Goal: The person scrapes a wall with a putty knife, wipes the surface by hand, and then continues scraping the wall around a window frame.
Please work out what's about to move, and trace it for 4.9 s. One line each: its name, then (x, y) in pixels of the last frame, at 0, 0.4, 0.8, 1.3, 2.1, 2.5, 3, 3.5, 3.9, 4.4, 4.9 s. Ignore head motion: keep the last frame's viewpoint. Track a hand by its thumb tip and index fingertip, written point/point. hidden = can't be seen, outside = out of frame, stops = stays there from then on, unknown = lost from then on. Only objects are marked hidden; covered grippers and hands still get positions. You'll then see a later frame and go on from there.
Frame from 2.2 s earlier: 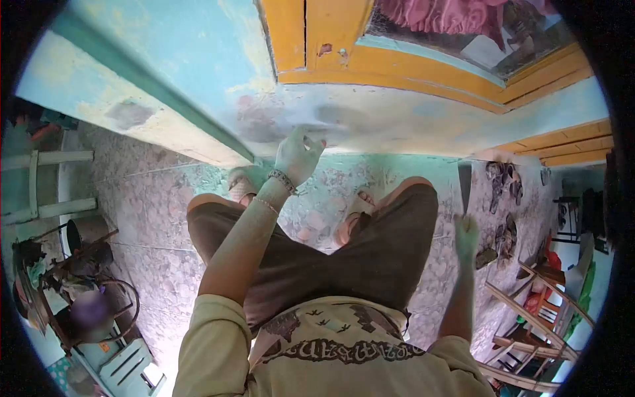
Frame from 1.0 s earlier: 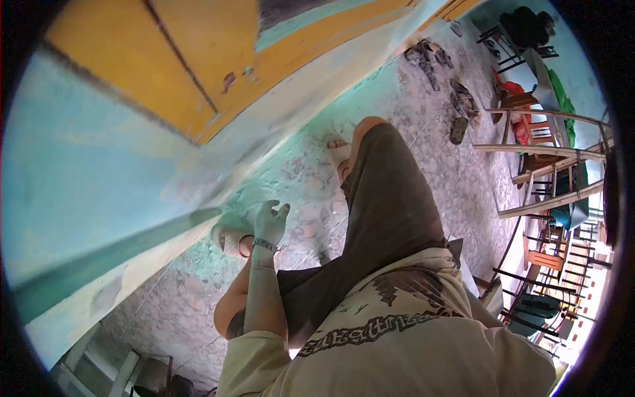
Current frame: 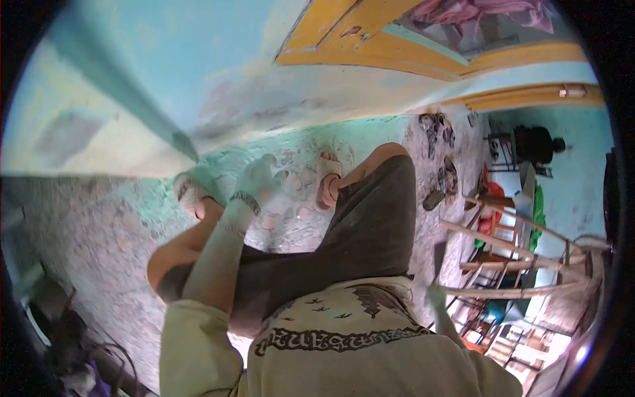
putty knife with wooden handle: (438, 273) (374, 134) (343, 95) (323, 101) (323, 104) (325, 104) (343, 101) (333, 102) (315, 105) (329, 106) (318, 107)
left hand: (286, 173)/(273, 161) (316, 139)/(304, 125) (354, 110)/(303, 88) (337, 101)/(288, 85) (335, 100)/(288, 82) (337, 99)/(288, 81) (349, 103)/(307, 78) (347, 101)/(297, 80) (332, 97)/(276, 80) (337, 103)/(294, 82) (328, 103)/(281, 85)
right hand: (428, 286)/(429, 287) (408, 162)/(402, 140) (376, 113)/(361, 98) (361, 128)/(344, 111) (356, 127)/(339, 107) (359, 127)/(340, 108) (369, 124)/(351, 103) (364, 124)/(348, 106) (346, 128)/(330, 107) (355, 131)/(340, 112) (347, 131)/(333, 114)

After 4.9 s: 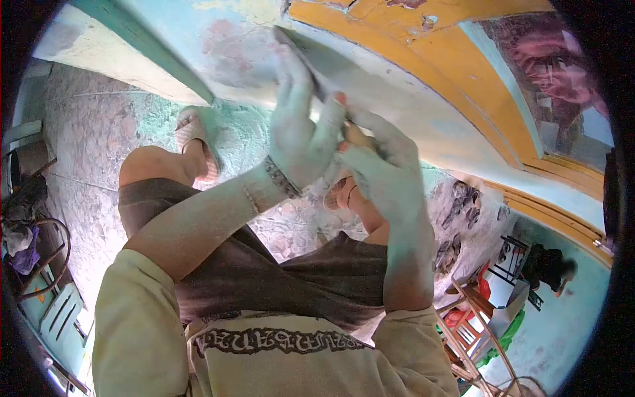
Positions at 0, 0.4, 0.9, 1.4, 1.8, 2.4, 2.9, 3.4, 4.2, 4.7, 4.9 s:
putty knife with wooden handle: (325, 97) (329, 101) (342, 105) (322, 97) (317, 96) (333, 100) (331, 101) (350, 108) (378, 116) (371, 111) (365, 112)
left hand: (341, 98)/(291, 49) (343, 103)/(294, 51) (357, 110)/(307, 54) (341, 100)/(286, 48) (332, 96)/(278, 52) (344, 106)/(295, 60) (350, 106)/(297, 57) (367, 114)/(317, 64) (383, 123)/(337, 60) (377, 121)/(331, 59) (378, 122)/(333, 57)
right hand: (347, 149)/(345, 119) (348, 150)/(345, 117) (361, 149)/(358, 121) (346, 137)/(344, 115) (340, 142)/(339, 121) (354, 140)/(353, 121) (355, 140)/(353, 118) (369, 146)/(366, 125) (390, 154)/(383, 131) (389, 149)/(382, 130) (387, 149)/(380, 130)

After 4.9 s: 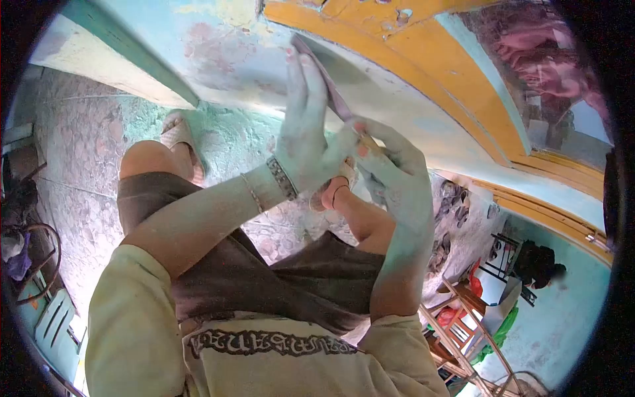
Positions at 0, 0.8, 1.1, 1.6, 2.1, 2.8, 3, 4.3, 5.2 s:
putty knife with wooden handle: (342, 111) (357, 110) (348, 111) (360, 114) (353, 111) (351, 111) (374, 120) (362, 120) (341, 110)
left hand: (355, 122)/(308, 57) (360, 128)/(319, 58) (360, 129)/(313, 61) (364, 131)/(320, 63) (362, 127)/(312, 59) (363, 123)/(310, 58) (376, 136)/(335, 74) (371, 125)/(352, 100) (347, 116)/(356, 104)
right hand: (365, 149)/(358, 129) (375, 146)/(369, 127) (373, 148)/(364, 131) (377, 149)/(368, 134) (378, 151)/(366, 127) (384, 158)/(376, 128) (394, 162)/(387, 134) (380, 161)/(379, 136) (349, 144)/(348, 118)

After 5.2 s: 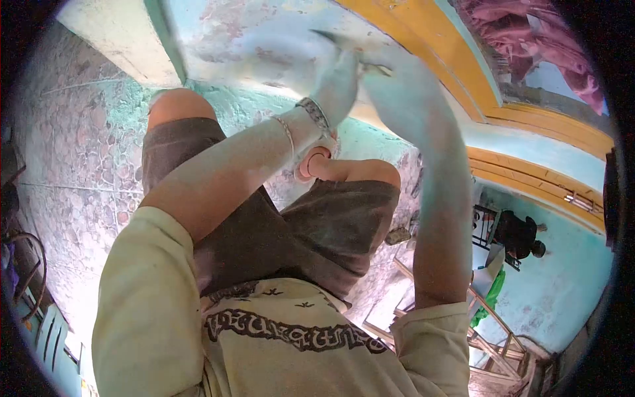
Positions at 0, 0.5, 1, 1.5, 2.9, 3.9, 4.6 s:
putty knife with wooden handle: (355, 58) (368, 52) (382, 44) (381, 41) (382, 30) (374, 33) (366, 32)
left hand: (355, 67)/(361, 58) (378, 64)/(383, 56) (383, 66)/(392, 58) (383, 46)/(391, 53) (394, 38)/(391, 52) (387, 44)/(390, 51) (387, 28)/(389, 42)
right hand: (371, 75)/(364, 61) (392, 76)/(388, 58) (409, 69)/(403, 60) (400, 64)/(394, 50) (418, 50)/(413, 40) (396, 54)/(389, 37) (397, 46)/(392, 47)

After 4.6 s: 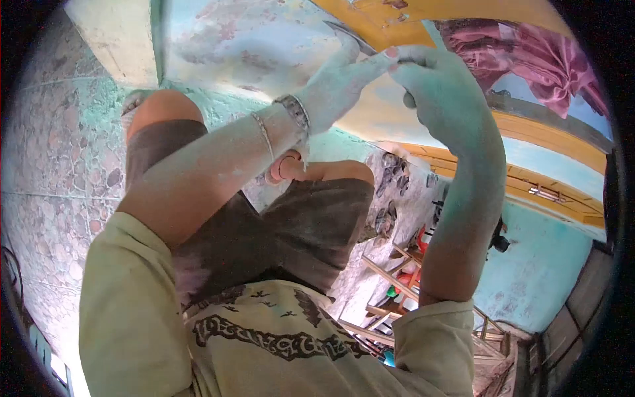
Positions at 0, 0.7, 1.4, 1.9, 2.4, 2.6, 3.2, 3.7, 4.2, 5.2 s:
putty knife with wooden handle: (369, 52) (357, 43) (360, 41) (351, 46) (353, 48) (365, 46) (366, 53) (375, 56) (347, 74) hidden
left hand: (389, 52)/(383, 60) (359, 49)/(367, 53) (362, 44)/(370, 51) (356, 48)/(362, 51) (355, 62)/(362, 55) (364, 43)/(370, 53) (364, 60)/(369, 65) (366, 66)/(375, 66) (350, 70)/(354, 74) unknown
right hand: (397, 68)/(390, 66) (385, 75)/(377, 55) (394, 79)/(396, 75) (378, 66)/(374, 58) (380, 72)/(374, 67) (389, 60)/(384, 56) (393, 77)/(386, 71) (397, 75)/(390, 70) (363, 96)/(363, 85) (319, 290)/(306, 284)

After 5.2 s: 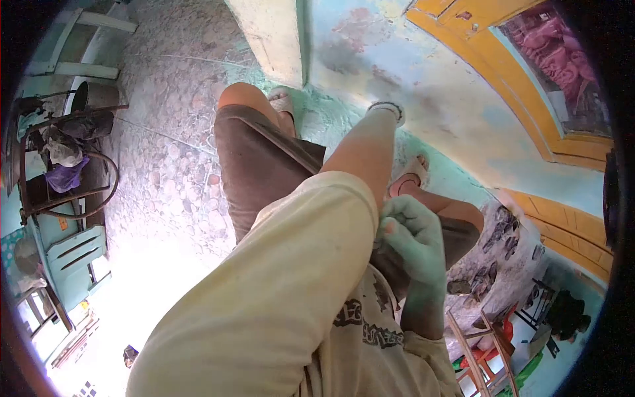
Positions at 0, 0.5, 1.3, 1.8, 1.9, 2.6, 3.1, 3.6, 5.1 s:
right hand: (386, 222)/(377, 220) (420, 249)/(414, 254) (451, 302)/(444, 298) (416, 305)/(405, 309) (439, 313)/(402, 312) (482, 302)/(423, 316) (482, 303)/(422, 315) (483, 300)/(419, 313) (479, 273)/(417, 281)

